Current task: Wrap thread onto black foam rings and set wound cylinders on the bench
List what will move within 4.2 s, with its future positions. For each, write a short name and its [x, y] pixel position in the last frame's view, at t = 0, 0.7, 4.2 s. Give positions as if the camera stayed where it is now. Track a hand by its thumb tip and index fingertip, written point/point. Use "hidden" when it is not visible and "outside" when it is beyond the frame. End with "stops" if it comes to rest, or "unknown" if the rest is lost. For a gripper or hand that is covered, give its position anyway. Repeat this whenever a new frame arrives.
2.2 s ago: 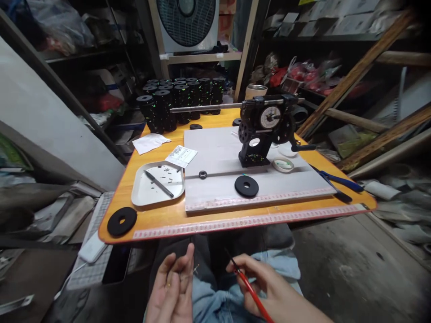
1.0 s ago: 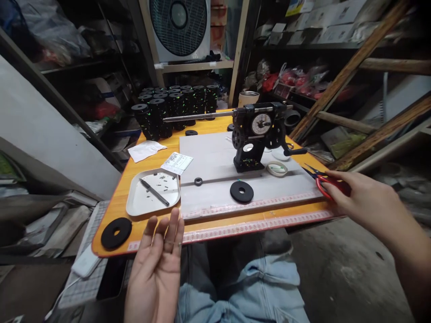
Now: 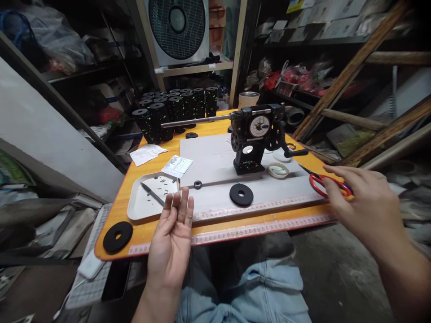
black foam ring: [241, 195] [241, 195] [151, 312]
thin thread with small black beads: [179, 187] [205, 211] [194, 206]
left hand: [174, 212]/[171, 195] [200, 202]/[205, 193] [155, 318]/[154, 308]
right hand: [323, 178]/[323, 169] [223, 209]/[215, 211] unknown

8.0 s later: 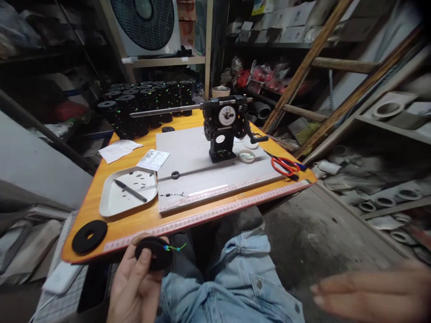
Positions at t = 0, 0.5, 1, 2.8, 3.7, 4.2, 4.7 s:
red-handled scissors: [283, 165] [281, 161] hidden [279, 161] [275, 155] stops
black foam ring: [154, 253] [148, 245] [149, 238] hidden [174, 258] hidden hidden
left hand: [149, 244]/[146, 232] [143, 234]/[145, 230] [141, 227]/[141, 222] unknown

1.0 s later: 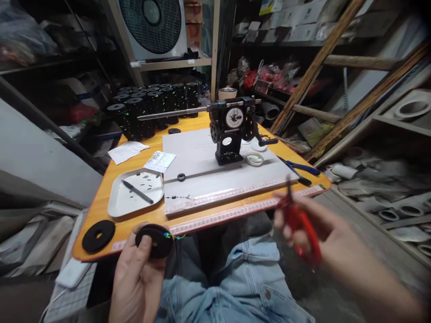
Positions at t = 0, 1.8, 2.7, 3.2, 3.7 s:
black foam ring: [154, 241] hidden [179, 264] hidden hidden

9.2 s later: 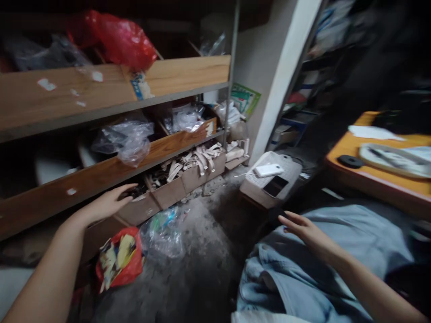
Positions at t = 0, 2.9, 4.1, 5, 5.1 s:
left hand: [150, 191]/[151, 182] outside outside outside outside
right hand: [277, 217]/[275, 215] outside outside outside outside

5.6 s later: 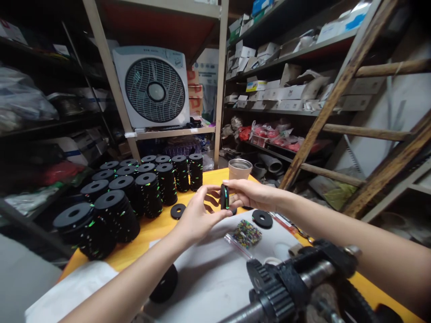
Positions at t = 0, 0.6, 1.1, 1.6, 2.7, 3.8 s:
black foam ring: [262, 218] [262, 218] [262, 218] [252, 204] [218, 204] hidden
left hand: [232, 210]/[224, 192] [216, 208]/[213, 193] [210, 210]/[213, 203] [214, 211]/[218, 206] [205, 208]/[218, 204] unknown
right hand: [221, 183]/[215, 195] [222, 195]/[221, 193] [249, 202]/[243, 196] [259, 209]/[242, 196] [262, 178]/[243, 178] unknown

